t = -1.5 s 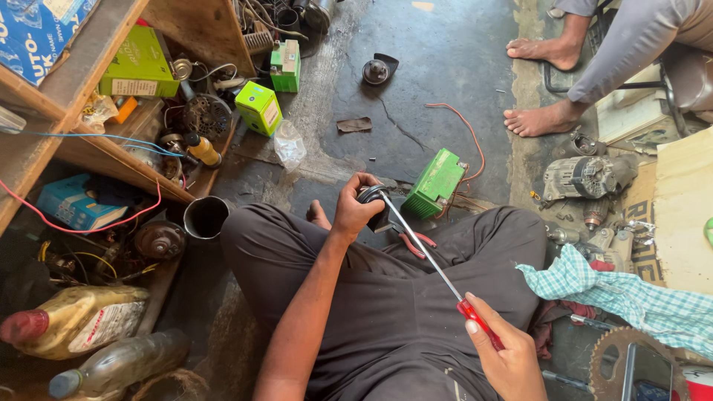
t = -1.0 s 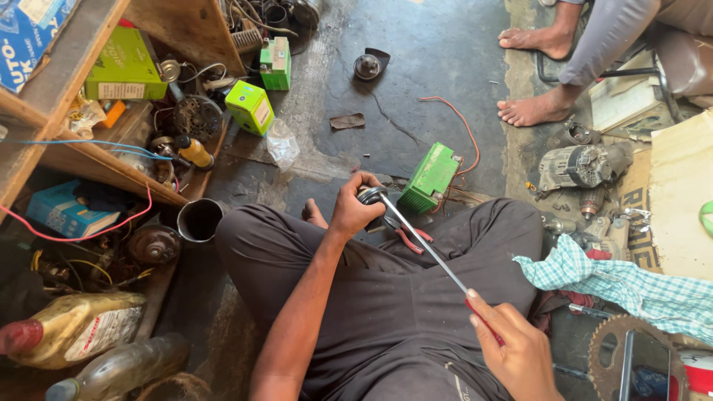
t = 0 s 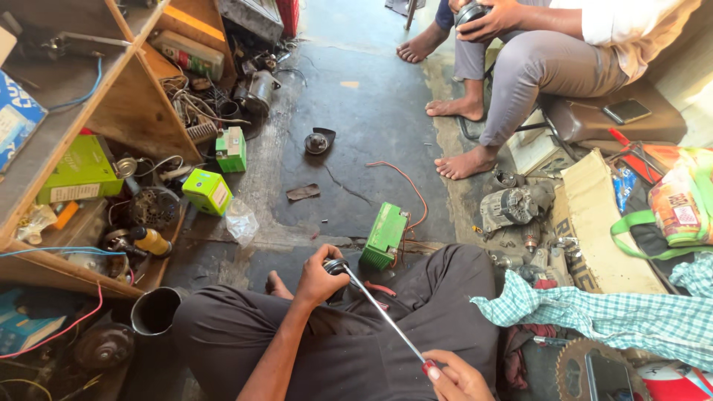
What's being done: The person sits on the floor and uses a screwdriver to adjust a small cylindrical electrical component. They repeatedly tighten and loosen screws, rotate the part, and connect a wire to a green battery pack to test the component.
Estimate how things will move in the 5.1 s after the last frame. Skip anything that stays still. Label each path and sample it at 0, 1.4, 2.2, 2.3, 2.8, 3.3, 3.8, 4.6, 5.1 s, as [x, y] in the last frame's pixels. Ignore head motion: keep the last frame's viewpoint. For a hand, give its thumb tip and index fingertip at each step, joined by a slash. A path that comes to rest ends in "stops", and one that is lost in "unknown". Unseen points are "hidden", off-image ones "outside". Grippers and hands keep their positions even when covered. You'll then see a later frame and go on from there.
black round vehicle horn: [335, 268] [307, 255] [300, 263] [307, 264] [314, 257] [324, 258] [335, 267] [343, 279] [352, 274]
long red-handled screwdriver: [399, 332] [449, 232] [387, 219] stops
left hand: [346, 273]/[337, 260] [307, 244]/[302, 239] [281, 247]/[299, 246] [287, 249]/[303, 243] [311, 255]/[303, 241] [327, 259]/[321, 237] [339, 267]/[334, 248] [346, 280]/[345, 257] [353, 283]/[352, 259]
right hand: [431, 372]/[423, 358] [465, 268]/[470, 252] [377, 274]/[377, 267] [348, 285]/[345, 283] [336, 270]/[333, 268] [344, 252]/[345, 253] [355, 260]/[355, 260] [363, 274]/[357, 266] [390, 255]/[398, 248]

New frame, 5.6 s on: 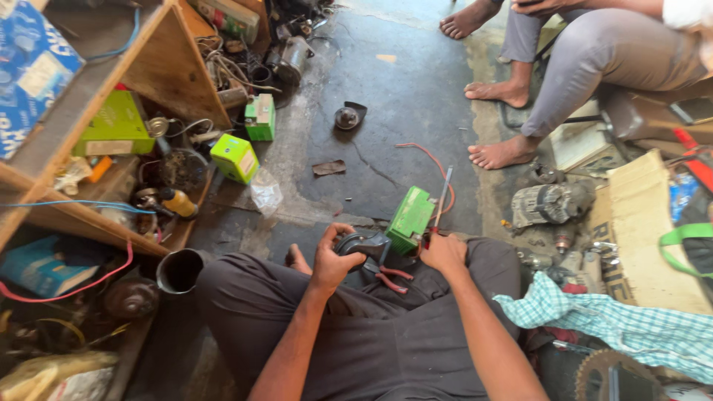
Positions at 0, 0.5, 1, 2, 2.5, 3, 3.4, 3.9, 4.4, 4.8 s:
black round vehicle horn: [361, 246] [358, 242] [347, 228] [340, 224] [349, 227] [352, 228] [358, 231] [363, 230] stops
long red-handled screwdriver: [439, 209] [440, 203] [439, 225] [400, 311] [402, 321] [413, 320] [417, 319] stops
left hand: [362, 253]/[353, 232] [358, 249]/[349, 230] [349, 232]/[335, 214] [347, 228]/[337, 211] [353, 232]/[345, 214] [354, 234]/[349, 214] [357, 237]/[357, 217] [361, 238]/[363, 217] stops
right hand: [416, 242]/[428, 239] [420, 238]/[429, 224] [483, 272]/[484, 250] [455, 340]/[436, 324] [436, 357]/[422, 340] [445, 346]/[432, 361] [448, 349]/[437, 349] [452, 355]/[448, 352] [452, 350]/[441, 358] [453, 347]/[442, 355]

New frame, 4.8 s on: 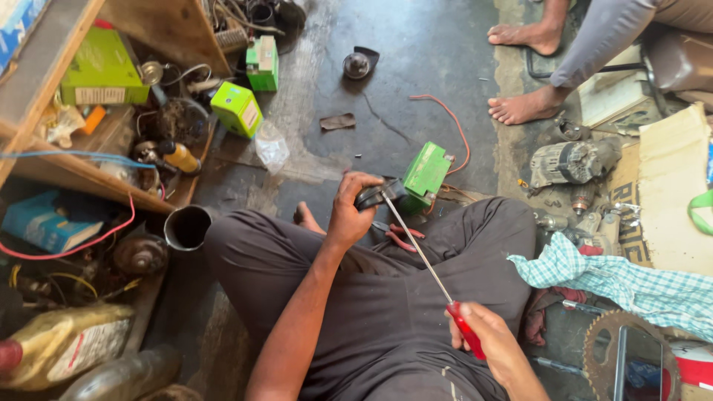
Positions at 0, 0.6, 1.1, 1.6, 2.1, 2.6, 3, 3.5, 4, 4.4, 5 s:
black round vehicle horn: [378, 194] [376, 193] [377, 194] [382, 196] [380, 194] [335, 172] [333, 179] [337, 188] [327, 201] [337, 198] [342, 201]
long red-handled screwdriver: [433, 274] [437, 277] [436, 275] [438, 278] [439, 277] [423, 316] [414, 269] stops
left hand: [373, 201]/[377, 180] [374, 201]/[376, 180] [374, 201]/[378, 180] [378, 203]/[376, 181] [379, 204]/[380, 179] [333, 180]/[320, 159] [318, 172]/[317, 164] [324, 181]/[324, 168] [311, 184]/[334, 169] [329, 184]/[340, 172] [336, 186]/[345, 174]
right hand: [464, 307]/[452, 315] [452, 313]/[451, 315] [454, 308]/[444, 313] [464, 307]/[449, 314] [462, 304]/[449, 313] [447, 354]/[456, 348] [421, 246]/[426, 242] [370, 188]/[375, 187] [374, 186]/[375, 186] [363, 170]/[364, 166] [358, 190]/[357, 187]

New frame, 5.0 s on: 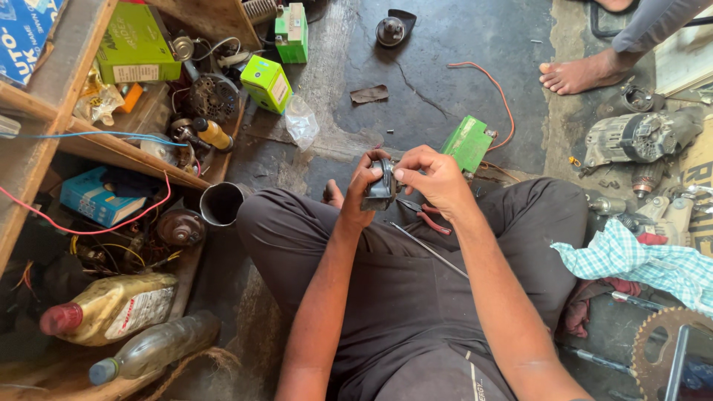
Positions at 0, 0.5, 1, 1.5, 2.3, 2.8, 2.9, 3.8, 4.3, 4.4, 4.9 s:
black round vehicle horn: [380, 185] [383, 186] [386, 184] [388, 188] [385, 189] [395, 196] [388, 192] [390, 198] [395, 194] [406, 190] [395, 197]
left hand: [375, 170]/[384, 156] [377, 172]/[389, 158] [380, 171]/[391, 159] [382, 172]/[393, 161] [376, 172]/[389, 162] [388, 183]/[401, 172] [382, 181]/[394, 170] [383, 179]/[401, 167] [386, 181]/[402, 159] [404, 204]/[398, 183] [381, 182]/[401, 161]
right hand: [398, 174]/[397, 172] [400, 180]/[400, 173] [401, 179]/[401, 175] [404, 180]/[403, 177] [402, 176]/[400, 171] [416, 170]/[416, 163] [408, 179]/[409, 170] [407, 183]/[412, 177] [410, 185]/[415, 172] [413, 189]/[416, 178] [404, 196]/[405, 186]

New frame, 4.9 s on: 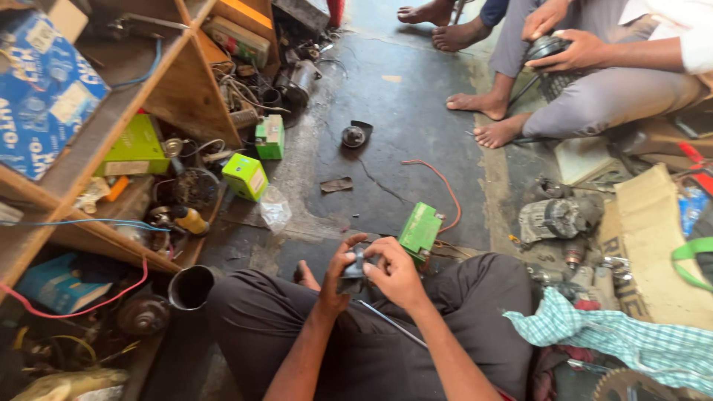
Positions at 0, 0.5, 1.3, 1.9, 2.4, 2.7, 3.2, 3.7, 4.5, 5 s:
black round vehicle horn: [356, 268] [357, 253] [347, 234] [365, 264] [365, 249] [363, 246] [366, 249] [366, 257] [369, 257] [373, 261]
long red-handled screwdriver: [416, 339] [416, 339] [406, 323] [417, 334] [434, 331] [437, 328] [440, 326] [446, 341] [432, 341] [433, 344]
left hand: [344, 255]/[360, 237] [341, 246]/[346, 235] [353, 243]/[337, 229] [370, 270]/[360, 253] [368, 260]/[358, 242] [367, 255]/[356, 238] [367, 258]/[358, 240] [366, 256]/[359, 241] [369, 268]/[363, 249] [369, 268]/[364, 250]
right hand: [365, 267]/[365, 258] [438, 343]/[440, 321] [453, 371]/[454, 341] [446, 342]/[452, 321] [478, 372]/[476, 366] [474, 372]/[476, 359] [472, 374]/[481, 350] [481, 370]/[485, 350] [464, 394]/[466, 393] [467, 390]/[455, 387]

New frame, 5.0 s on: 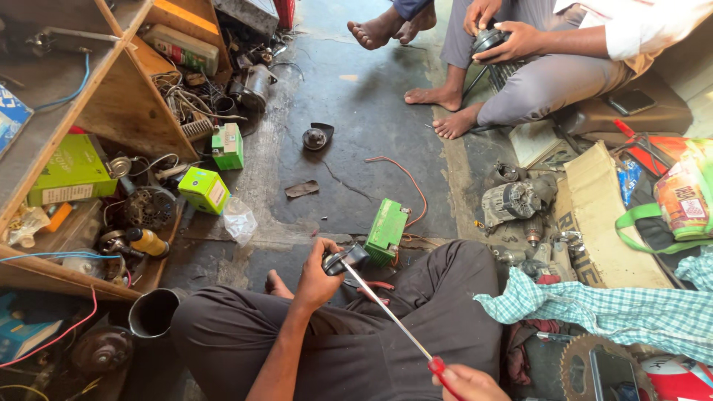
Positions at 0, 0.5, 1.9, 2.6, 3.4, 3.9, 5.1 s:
black round vehicle horn: [344, 260] [347, 256] [358, 260] [358, 260] [295, 230] [299, 252] [320, 258]
long red-handled screwdriver: [409, 334] [414, 332] [410, 343] [409, 335] [415, 361] stops
small metal screw: [323, 218] [323, 218] [323, 218] [323, 218] [323, 218] [319, 218] [340, 246]
left hand: [341, 268]/[334, 250] [345, 266]/[337, 248] [352, 269]/[348, 252] [356, 267]/[349, 252] [284, 239]/[284, 222] [308, 259]/[303, 229] [331, 268]/[331, 237]
right hand: [447, 376]/[436, 374] [453, 376]/[436, 373] [440, 376]/[431, 382] [438, 373]/[432, 386] [368, 271]/[368, 266] [324, 218]/[324, 219] [347, 251]/[348, 240]

